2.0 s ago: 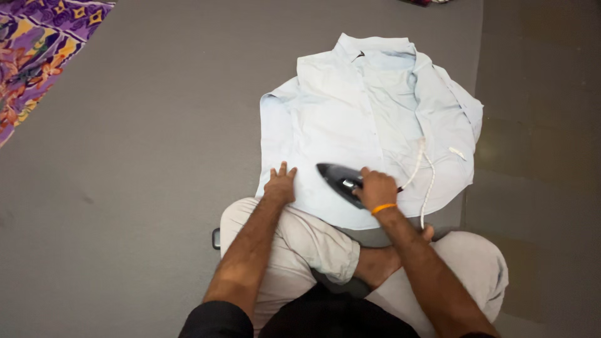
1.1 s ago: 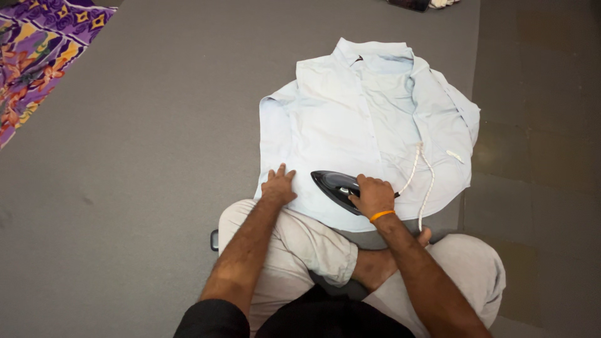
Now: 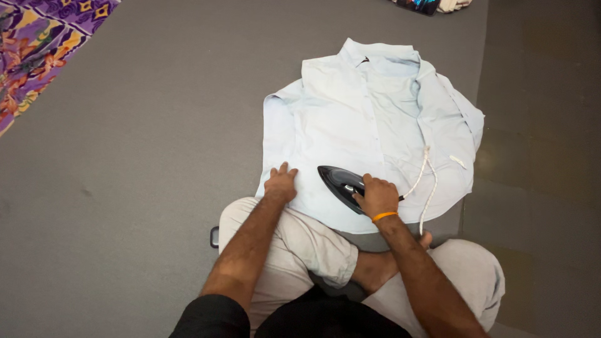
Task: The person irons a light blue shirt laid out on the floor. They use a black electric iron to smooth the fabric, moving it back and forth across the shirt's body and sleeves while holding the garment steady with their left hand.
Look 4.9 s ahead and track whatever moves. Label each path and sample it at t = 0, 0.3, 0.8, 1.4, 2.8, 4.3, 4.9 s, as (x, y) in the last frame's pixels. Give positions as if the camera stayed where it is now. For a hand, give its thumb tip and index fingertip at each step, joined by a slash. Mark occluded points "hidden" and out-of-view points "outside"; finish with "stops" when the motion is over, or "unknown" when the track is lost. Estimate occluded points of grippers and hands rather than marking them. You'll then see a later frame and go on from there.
black electric iron: (349, 188) (335, 202) (337, 201) (351, 186) (351, 167) (340, 204) (338, 205)
left hand: (292, 191)/(296, 169) (293, 191)/(296, 169) (293, 194)/(296, 171) (292, 180)/(285, 151) (296, 189)/(294, 159) stops
right hand: (354, 196)/(366, 186) (342, 210)/(352, 199) (343, 208)/(351, 195) (355, 190)/(366, 180) (357, 170)/(366, 160) (347, 217)/(353, 202) (347, 217)/(353, 205)

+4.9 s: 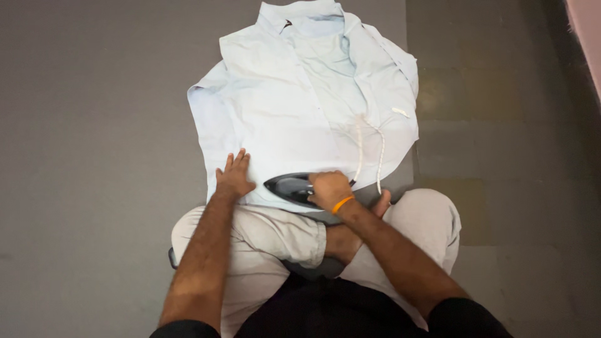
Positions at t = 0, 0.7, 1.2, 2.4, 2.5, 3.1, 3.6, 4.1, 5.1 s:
black electric iron: (300, 189) (299, 189) (316, 171) (288, 192) (289, 190) (288, 188) (311, 156) (289, 180) (307, 157)
left hand: (253, 187)/(247, 155) (251, 182)/(247, 157) (251, 184)/(248, 159) (248, 181)/(243, 159) stops
right hand: (311, 198)/(314, 185) (308, 198)/(312, 184) (321, 177)/(331, 165) (298, 200)/(298, 184) (299, 197)/(301, 180) (298, 196)/(298, 180) (321, 165)/(324, 141) (298, 186)/(299, 170) (315, 167)/(321, 150)

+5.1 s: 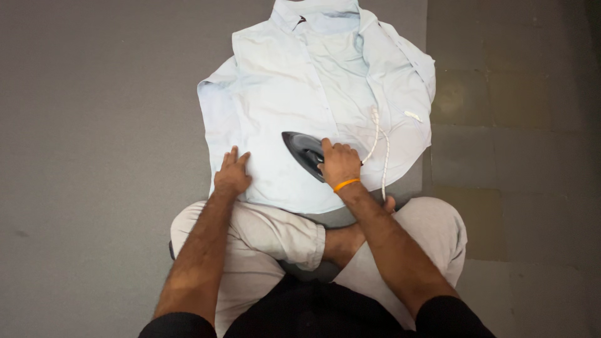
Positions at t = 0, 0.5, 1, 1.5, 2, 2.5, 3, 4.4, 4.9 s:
black electric iron: (311, 156) (285, 180) (308, 155) (312, 156) (285, 180) (317, 148) (296, 168) (296, 166) (294, 153)
left hand: (248, 178)/(247, 152) (248, 179)/(247, 152) (248, 178)/(248, 152) (249, 179)/(247, 152) (249, 178)/(247, 152) (249, 176)/(246, 150) (248, 177)/(246, 150) (266, 183)/(252, 146) (259, 160)/(256, 136)
right hand: (318, 167)/(325, 150) (297, 189)/(298, 171) (315, 168)/(317, 144) (320, 167)/(328, 152) (298, 189)/(296, 168) (325, 158)/(332, 143) (306, 176)/(311, 161) (306, 175)/(312, 160) (302, 160)/(312, 147)

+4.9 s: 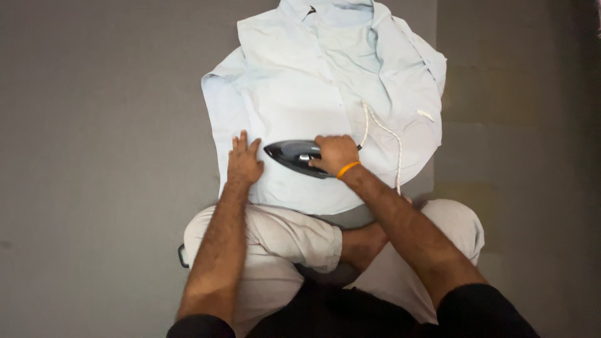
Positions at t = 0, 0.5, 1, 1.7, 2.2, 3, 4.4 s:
black electric iron: (302, 157) (301, 109) (299, 105) (302, 104) (298, 86) (301, 115) (296, 99)
left hand: (262, 163)/(258, 138) (269, 139)/(259, 119) (267, 138)/(259, 118) (269, 133)/(256, 110) (270, 135)/(254, 112) (269, 129)/(257, 110) (262, 127)/(258, 110)
right hand: (311, 164)/(321, 150) (307, 113)/(317, 100) (305, 109)/(316, 96) (306, 109)/(319, 96) (303, 91)/(312, 71) (309, 120)/(318, 108) (301, 104)/(312, 92)

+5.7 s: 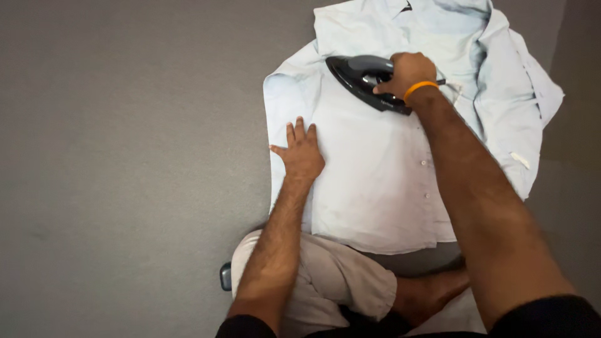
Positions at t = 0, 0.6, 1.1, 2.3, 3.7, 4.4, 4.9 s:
black electric iron: (371, 83) (370, 166) (367, 163) (369, 109) (365, 159) (369, 72) (379, 171)
right hand: (377, 92)/(394, 73) (379, 181)/(391, 162) (375, 170)/(390, 157) (372, 112)/(389, 94) (375, 168)/(388, 150) (374, 78)/(394, 55) (393, 189)/(403, 169)

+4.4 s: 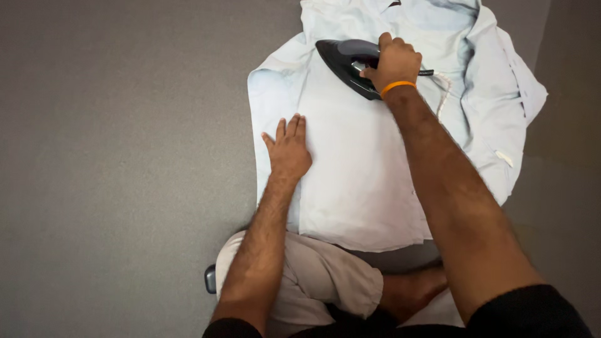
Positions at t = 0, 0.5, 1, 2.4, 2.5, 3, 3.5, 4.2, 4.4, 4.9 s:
black electric iron: (357, 68) (365, 169) (357, 165) (351, 144) (351, 144) (354, 127) (354, 128) (352, 113) (353, 113) (360, 187)
left hand: (298, 145)/(299, 117) (298, 148)/(300, 120) (309, 155)/(301, 127) (307, 156)/(301, 122) (306, 157)/(300, 124) (308, 160)/(303, 127) (307, 162)/(302, 128) (306, 159)/(302, 128) (305, 159)/(302, 127) (295, 158)/(297, 127)
right hand: (362, 74)/(382, 50) (379, 187)/(389, 167) (366, 174)/(381, 160) (358, 151)/(373, 137) (358, 151)/(372, 136) (358, 132)/(373, 119) (361, 135)/(376, 121) (358, 118)/(374, 104) (357, 119)/(373, 106) (373, 202)/(384, 185)

